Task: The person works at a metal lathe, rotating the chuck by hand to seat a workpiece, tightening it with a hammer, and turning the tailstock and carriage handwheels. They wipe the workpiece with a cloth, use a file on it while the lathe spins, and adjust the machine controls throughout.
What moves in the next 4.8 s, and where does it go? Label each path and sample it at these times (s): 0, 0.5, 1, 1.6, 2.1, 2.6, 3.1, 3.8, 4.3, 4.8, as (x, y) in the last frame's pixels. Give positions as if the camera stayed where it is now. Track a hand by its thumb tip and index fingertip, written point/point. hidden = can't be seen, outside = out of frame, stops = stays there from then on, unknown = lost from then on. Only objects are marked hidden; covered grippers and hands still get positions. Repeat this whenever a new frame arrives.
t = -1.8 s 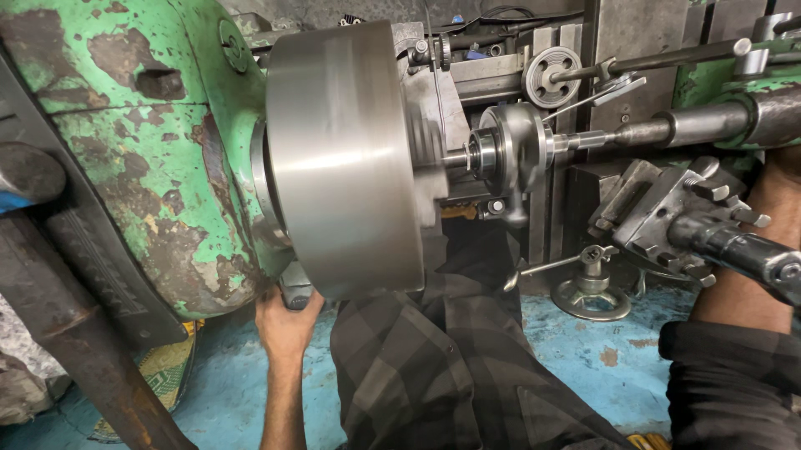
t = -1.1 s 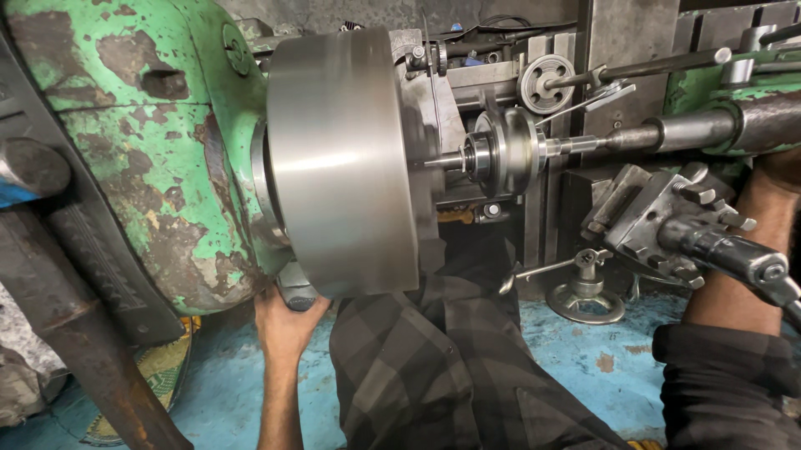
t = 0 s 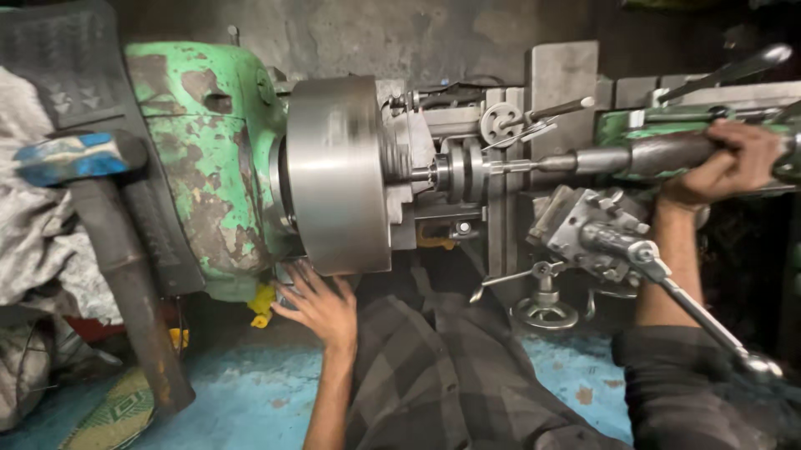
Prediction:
surface gauge with wire pointer: (405, 103) (405, 103) (405, 103) (403, 80) (404, 72) (417, 90) (400, 77) (405, 83) (405, 82) (405, 96)
left hand: (338, 277)/(301, 261) (332, 264)/(302, 253) (434, 195)/(456, 182) (403, 43)/(402, 24) (401, 21)/outside (447, 15)/outside (444, 197)/(433, 174) (443, 144)/(403, 91) (448, 131)/(400, 82) (438, 199)/(431, 171)
right hand: (721, 146)/(715, 133) (703, 119)/(698, 112) (522, 179)/(518, 164) (393, 104)/(402, 103) (395, 84)/(409, 88) (387, 101)/(401, 97) (414, 108)/(426, 98) (417, 119)/(433, 111) (420, 119)/(437, 110) (473, 142)/(480, 118)

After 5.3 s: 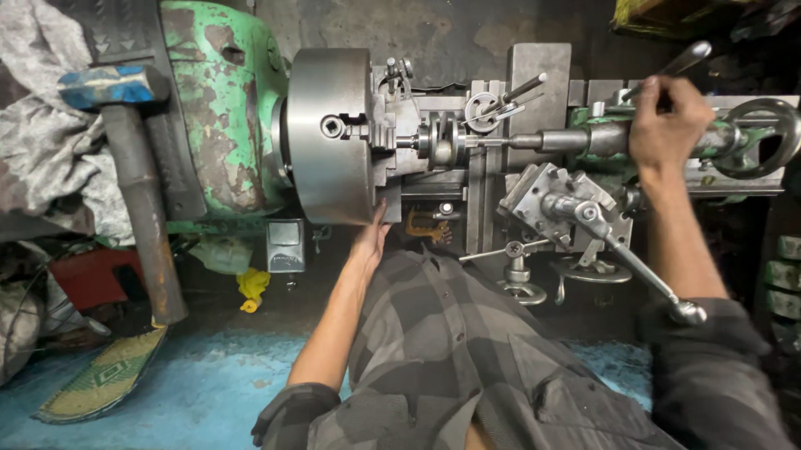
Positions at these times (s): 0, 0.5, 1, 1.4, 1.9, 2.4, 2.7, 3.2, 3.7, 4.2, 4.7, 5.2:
left hand: (386, 196)/(378, 189) (386, 207)/(376, 199) (388, 210)/(381, 202) (384, 211)/(377, 203) (351, 247)/(341, 231) (261, 248)/(254, 244) (282, 256)/(261, 237) (295, 263)/(269, 241) (310, 264)/(276, 248) (379, 225)/(368, 215) stops
right hand: (664, 80)/(654, 87) (656, 99)/(650, 99) (662, 105)/(649, 107) (666, 102)/(651, 110) (670, 106)/(655, 111) (675, 116)/(661, 119) (677, 118)/(663, 122) (680, 115)/(663, 124) (681, 114)/(664, 123) (682, 114)/(664, 120) (682, 119)/(664, 128) (682, 115)/(664, 128)

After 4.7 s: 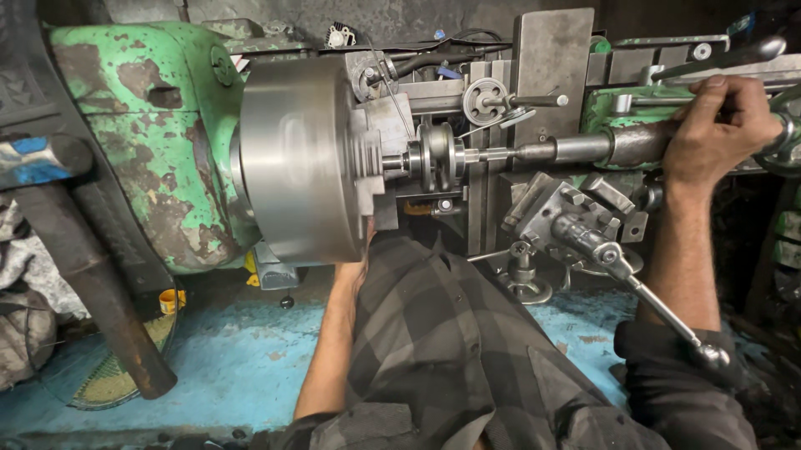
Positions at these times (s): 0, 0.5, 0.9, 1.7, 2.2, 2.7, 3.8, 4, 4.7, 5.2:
blue-headed hammer: (68, 244) (68, 244) (68, 244) (68, 244) (68, 244) (68, 244) (68, 244) (68, 244) (68, 244) (89, 170)
round steel lathe chuck: (300, 160) (300, 160) (300, 160) (300, 160) (300, 160) (300, 160) (303, 160) (302, 165) (304, 196) (304, 196)
left hand: (375, 216)/(354, 199) (373, 216)/(357, 201) (373, 216)/(358, 199) (375, 215)/(356, 198) (379, 215)/(356, 199) (372, 215)/(362, 201) (288, 233)/(273, 208) (266, 209)/(255, 177) (227, 119)/(188, 98) (176, 218)/(118, 226)
right hand: (721, 85)/(698, 95) (722, 81)/(698, 95) (724, 84)/(699, 96) (728, 81)/(704, 93) (734, 82)/(711, 93) (733, 82)/(713, 91) (718, 74)/(698, 80) (719, 67)/(697, 73) (694, 33)/(688, 39) outside/(778, 171)

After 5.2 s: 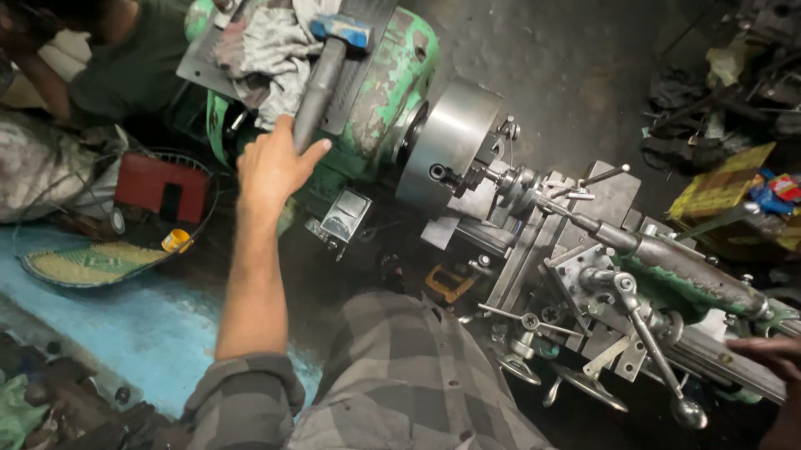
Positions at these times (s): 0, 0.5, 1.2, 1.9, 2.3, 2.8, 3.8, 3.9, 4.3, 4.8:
blue-headed hammer: (323, 80) (485, 202) (522, 266) (521, 357) outside outside (522, 287) (527, 273) (618, 242) (543, 228)
flat metal strip: (608, 355) (608, 355) (608, 355) (608, 355) (608, 355) (594, 369) (491, 213) (491, 211) (489, 212) (469, 204)
left hand: (327, 140)/(288, 124) (442, 270)/(442, 261) (465, 174)/(480, 112) (480, 198)/(477, 184) (548, 374)/(537, 379) (556, 375)/(553, 390) (458, 250)/(462, 262) (458, 249)/(462, 262) (457, 252)/(460, 265) (424, 246)/(432, 259)
right hand: (776, 362)/(755, 331) (475, 247)/(494, 204) (514, 236)/(517, 230) (498, 341)/(509, 331) (479, 432)/(488, 424) outside/(505, 444) (514, 261)/(517, 249) (519, 246)/(522, 236) (575, 239)/(573, 221) (545, 207)/(548, 180)

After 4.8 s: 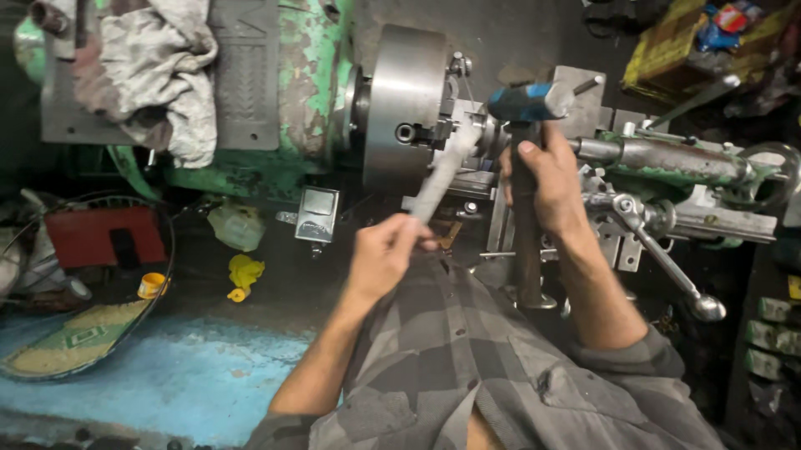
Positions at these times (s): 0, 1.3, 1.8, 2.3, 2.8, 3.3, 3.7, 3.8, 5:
blue-headed hammer: (526, 169) (237, 85) stops
flat metal strip: (444, 172) (186, 84) stops
left hand: (408, 220)/(420, 229) (257, 203)/(261, 217) (307, 240)/(300, 222) (289, 234)/(280, 221) (281, 225)/(262, 213) (270, 228)/(264, 219) (281, 229)/(266, 218) (287, 231)/(267, 219) (314, 239)/(275, 211)

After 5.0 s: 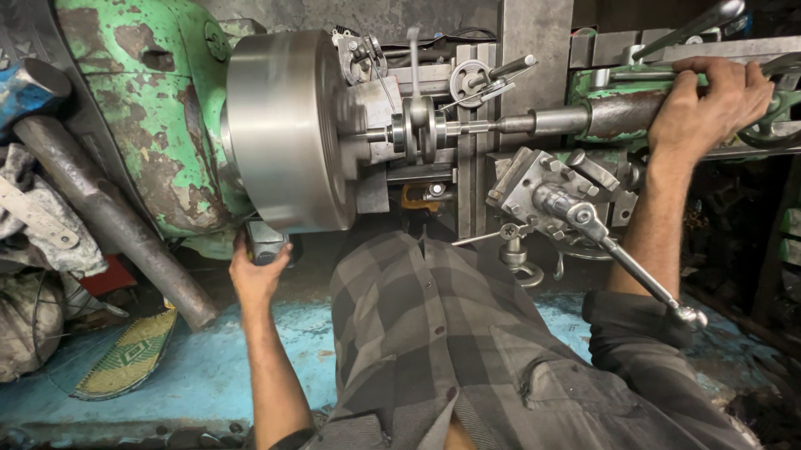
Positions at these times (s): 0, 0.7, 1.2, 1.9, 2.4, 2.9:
left hand: (289, 242)/(242, 223) (303, 235)/(248, 233) (302, 241)/(248, 237) (361, 234)/(353, 225) (366, 212)/(361, 199) (365, 215)/(365, 207)
right hand: (686, 86)/(681, 72) (697, 99)/(696, 89) (702, 106)/(694, 95) (698, 103)/(691, 98) (700, 115)/(694, 100) (702, 116)/(694, 105)

